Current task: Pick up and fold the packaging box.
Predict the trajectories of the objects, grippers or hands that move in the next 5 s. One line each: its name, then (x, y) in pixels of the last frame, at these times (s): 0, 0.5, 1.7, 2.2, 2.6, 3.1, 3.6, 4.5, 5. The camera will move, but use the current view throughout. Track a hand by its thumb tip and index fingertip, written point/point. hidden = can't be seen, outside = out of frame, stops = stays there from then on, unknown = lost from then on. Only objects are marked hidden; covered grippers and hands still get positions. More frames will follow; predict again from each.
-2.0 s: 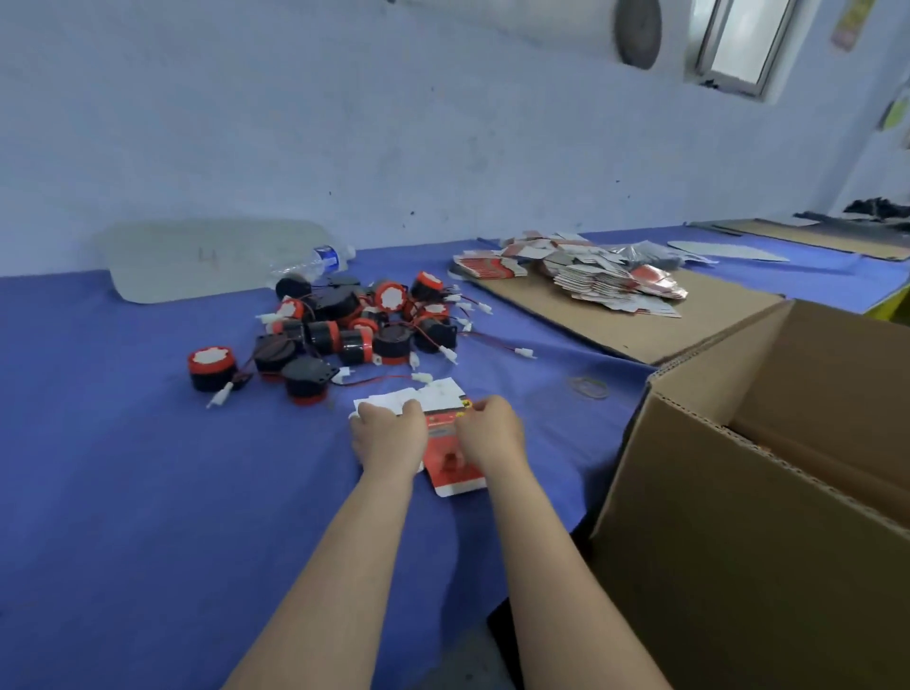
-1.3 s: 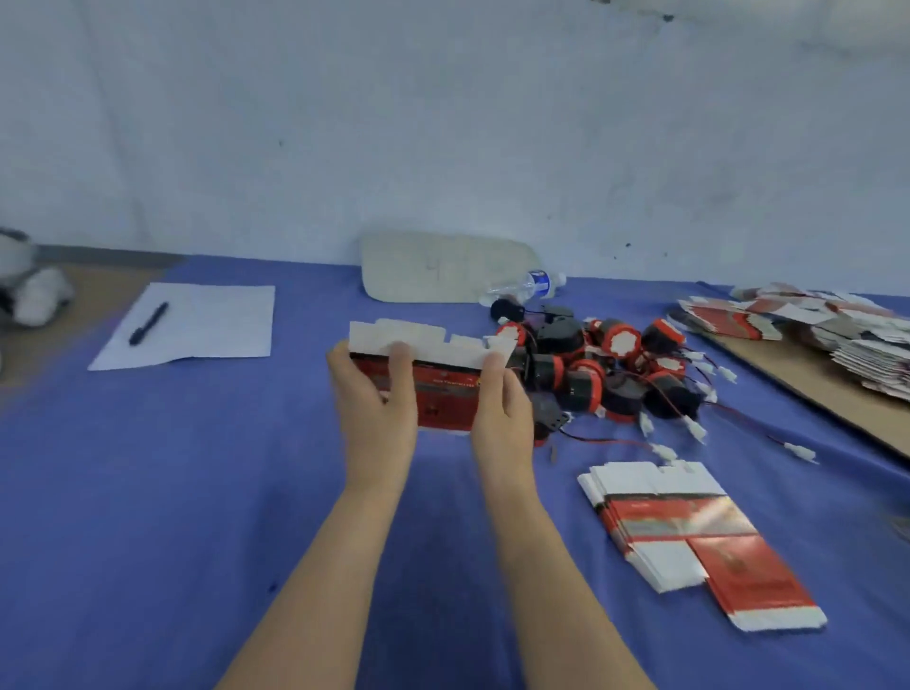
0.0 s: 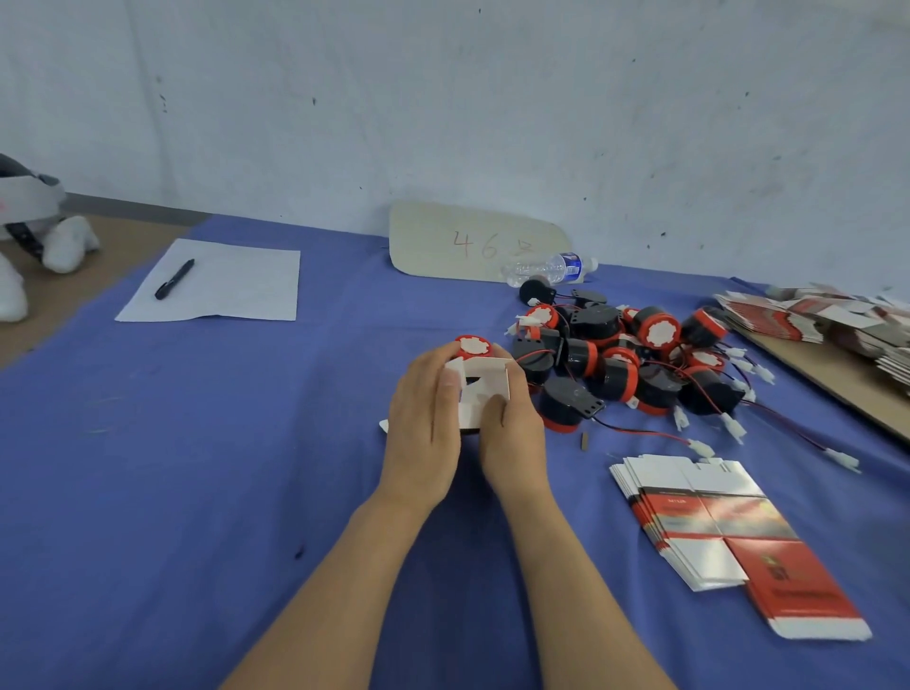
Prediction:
red and white packaging box: (473, 397) (466, 398) (471, 405) (460, 414) (450, 403) (454, 408) (456, 397) (450, 383) (453, 383)
left hand: (452, 365)/(473, 347) (458, 370)/(455, 373) (441, 385)/(466, 351) (423, 349)/(464, 341) (415, 354)/(445, 339) (428, 401)/(403, 348) (430, 386)/(422, 346) (446, 384)/(438, 323) (457, 389)/(433, 325)
right hand: (495, 391)/(494, 352) (479, 394)/(478, 347) (473, 377)/(463, 373) (481, 380)/(463, 368) (478, 390)/(465, 362) (471, 405)/(470, 388) (478, 405)/(474, 371) (469, 373)/(459, 351) (476, 368)/(450, 360)

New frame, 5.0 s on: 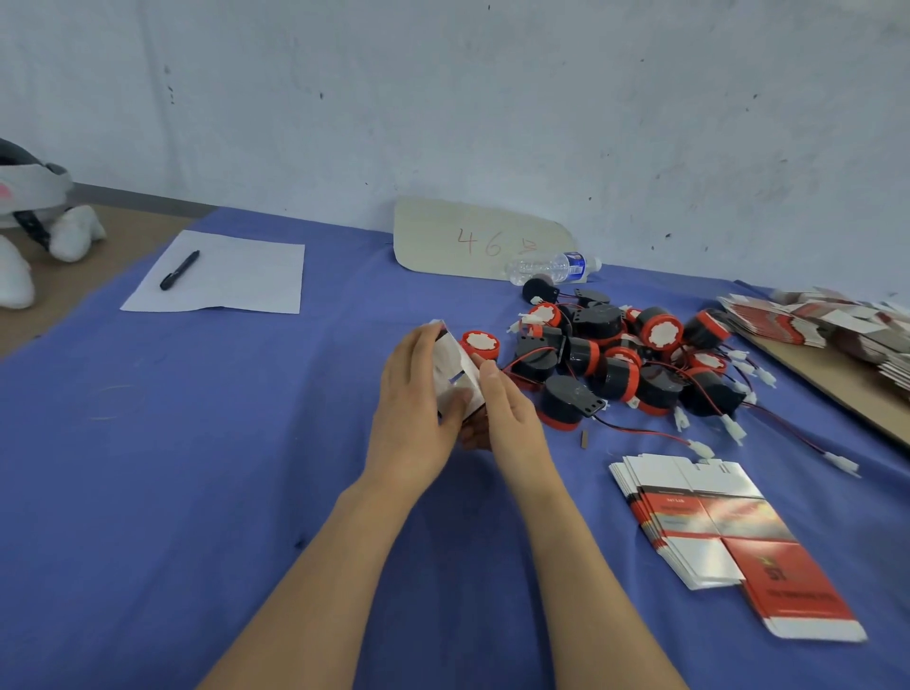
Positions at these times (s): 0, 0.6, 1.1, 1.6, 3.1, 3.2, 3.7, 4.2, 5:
red and white packaging box: (455, 378) (487, 378) (466, 367) (467, 372) (460, 377) (457, 382) (464, 369) (465, 418) (451, 405)
left hand: (458, 384)/(436, 320) (488, 395)/(494, 329) (468, 369)/(447, 308) (427, 355)/(434, 328) (398, 328)/(461, 341) (405, 332)/(475, 347) (432, 354)/(417, 317) (395, 391)/(391, 356) (401, 373)/(363, 360)
right hand: (478, 364)/(452, 356) (494, 370)/(493, 395) (504, 362)/(472, 368) (467, 387)/(495, 341) (505, 366)/(491, 370) (481, 379)/(475, 377) (488, 358)/(489, 349) (529, 408)/(508, 412) (544, 384)/(574, 357)

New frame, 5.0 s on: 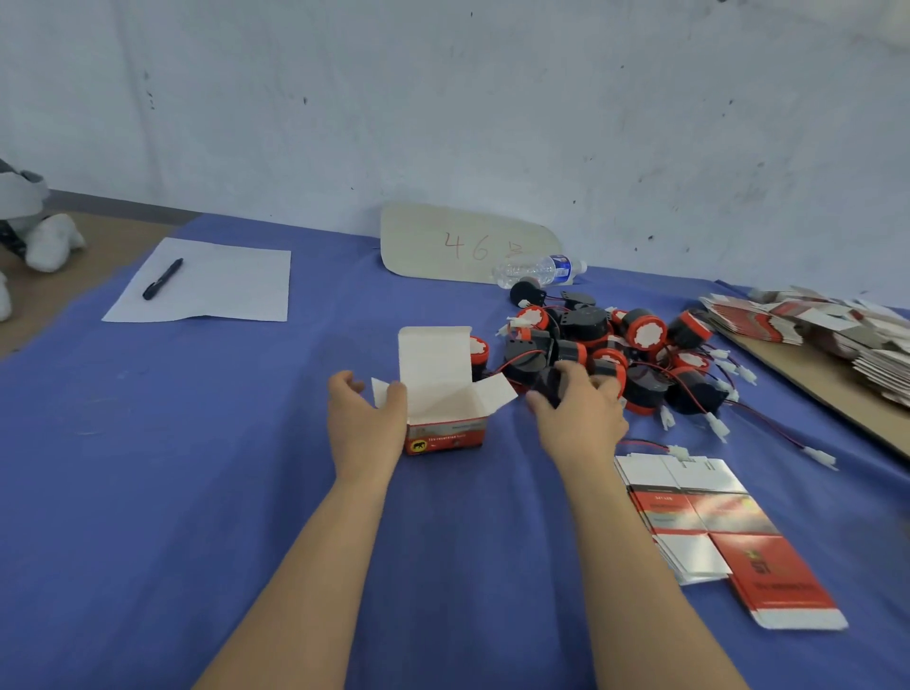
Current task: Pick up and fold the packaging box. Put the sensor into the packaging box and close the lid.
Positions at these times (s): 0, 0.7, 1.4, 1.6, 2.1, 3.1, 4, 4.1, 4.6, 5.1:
red and white packaging box: (442, 410) (448, 421) (438, 417) (456, 418) (453, 419) (460, 424) stops
round black and red sensor with wire: (555, 388) (437, 394) (432, 406) (444, 410) stops
left hand: (391, 379)/(353, 366) (391, 392)/(402, 402) (437, 395)/(416, 399) (440, 397)/(424, 392) (440, 397)/(422, 390) (456, 408)/(431, 398) stops
right hand: (534, 387)/(562, 359) (465, 361)/(478, 371) (452, 390)/(454, 382) (519, 401)/(524, 391) (486, 446)/(476, 438) (498, 430)/(486, 435) (500, 391)/(496, 368) (505, 381)/(496, 366) (515, 340)/(500, 369) (514, 381)/(490, 385)

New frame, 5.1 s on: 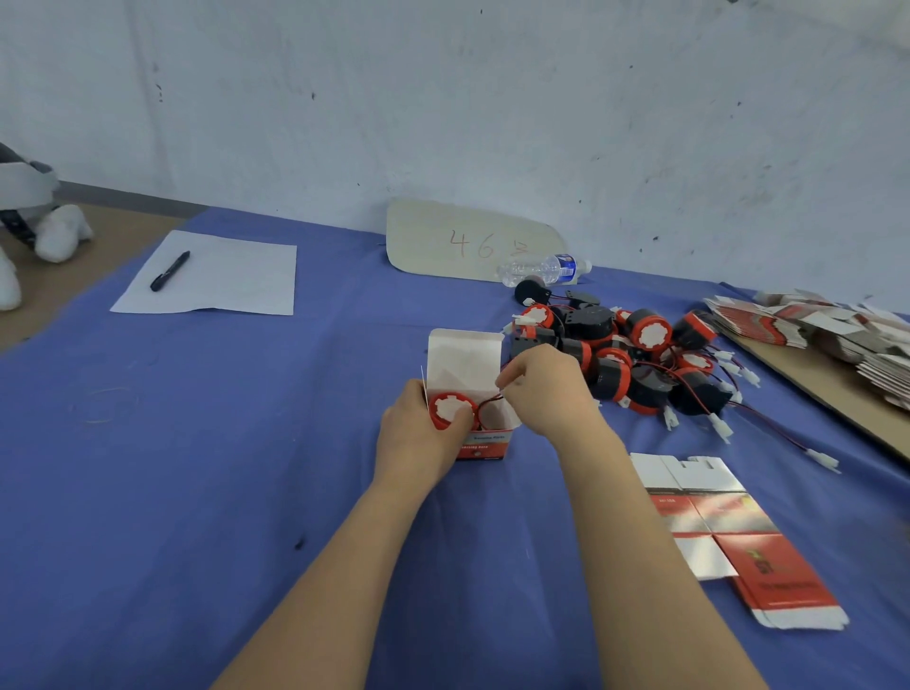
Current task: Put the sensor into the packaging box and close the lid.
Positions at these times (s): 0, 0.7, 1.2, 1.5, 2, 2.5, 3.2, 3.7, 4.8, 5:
left hand: (463, 400)/(438, 393) (464, 399)/(441, 394) (462, 401)/(441, 392) (465, 400)/(441, 393) (467, 401)/(441, 395) (466, 401)/(440, 397) (466, 403)/(445, 398) (470, 402)/(436, 375) (477, 410)/(481, 386) (453, 409)/(474, 382)
right hand: (521, 379)/(496, 382) (502, 399)/(484, 388) (511, 377)/(510, 388) (502, 386)/(497, 375) (500, 387)/(496, 363) (506, 390)/(502, 359) (491, 409)/(511, 380) (489, 394)/(480, 409) (489, 410)/(485, 386) (489, 405)/(475, 391)

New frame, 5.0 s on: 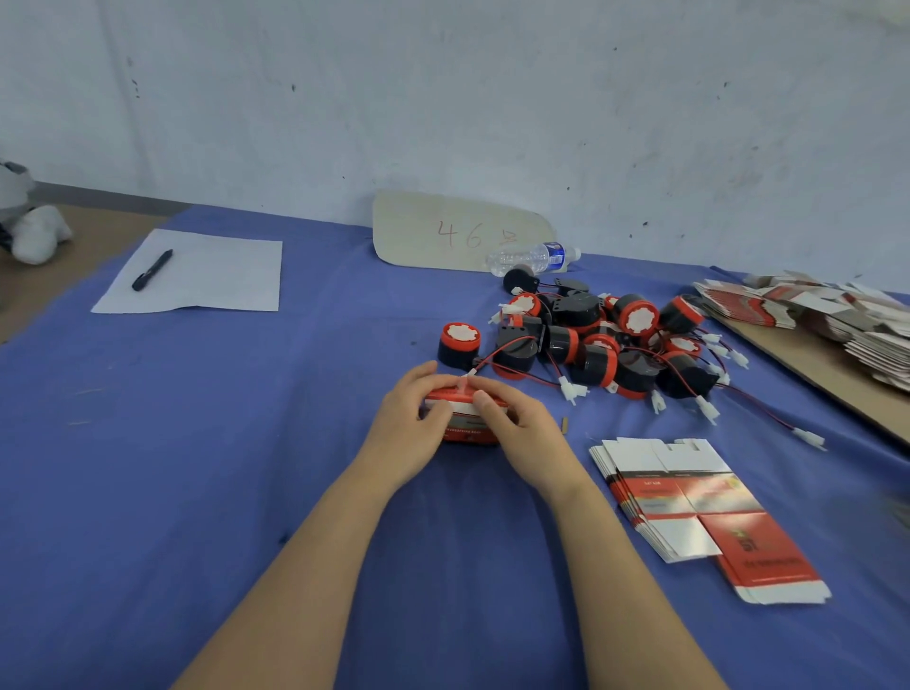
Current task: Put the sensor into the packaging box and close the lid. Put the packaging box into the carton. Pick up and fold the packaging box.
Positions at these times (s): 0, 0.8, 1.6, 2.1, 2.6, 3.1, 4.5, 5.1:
red and white packaging box: (465, 414) (469, 413) (619, 352) hidden hidden hidden hidden hidden
red and white packaging box: (710, 511) (710, 511) (710, 511) (710, 511) (724, 509) (719, 410) (409, 353) (421, 357)
left hand: (439, 399)/(460, 371) (443, 389)/(468, 373) (578, 318)/(579, 288) unknown
right hand: (475, 394)/(460, 380) (481, 395)/(462, 383) (671, 358)/(666, 323) unknown

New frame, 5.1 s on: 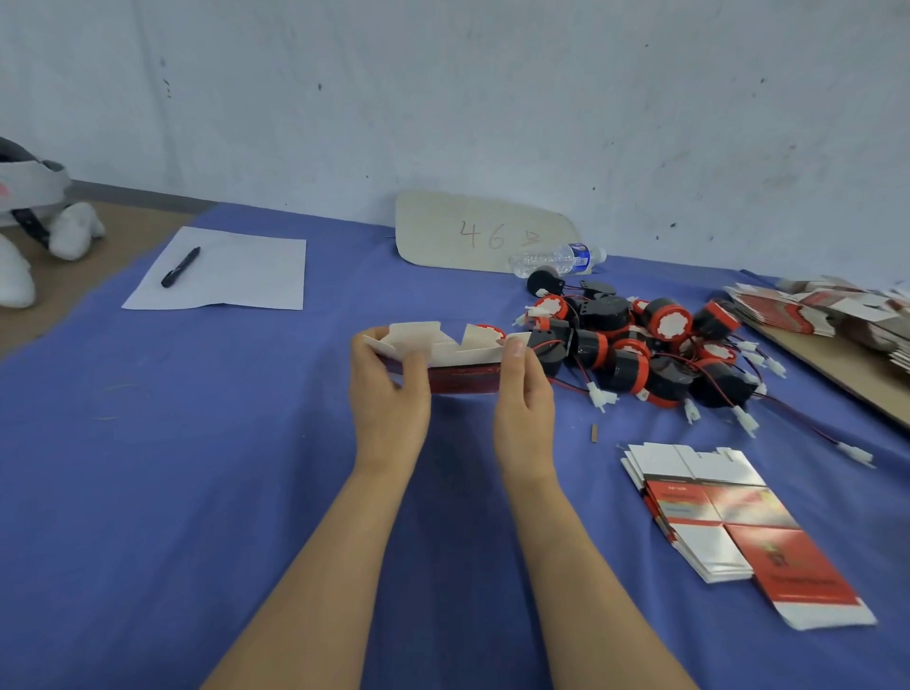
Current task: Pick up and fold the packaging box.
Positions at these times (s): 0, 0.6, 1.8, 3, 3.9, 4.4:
red and white packaging box: (449, 360) (459, 369) (472, 389) (469, 410) (467, 376) (455, 383)
left hand: (407, 345)/(401, 337) (411, 328)/(434, 312) (438, 371)/(452, 325) (413, 325)/(451, 321) (448, 344)/(458, 335) (411, 327)/(433, 365)
right hand: (512, 342)/(479, 343) (490, 336)/(462, 331) (483, 381)/(471, 342) (451, 377)/(443, 372) (499, 364)/(514, 341) (502, 344)/(482, 366)

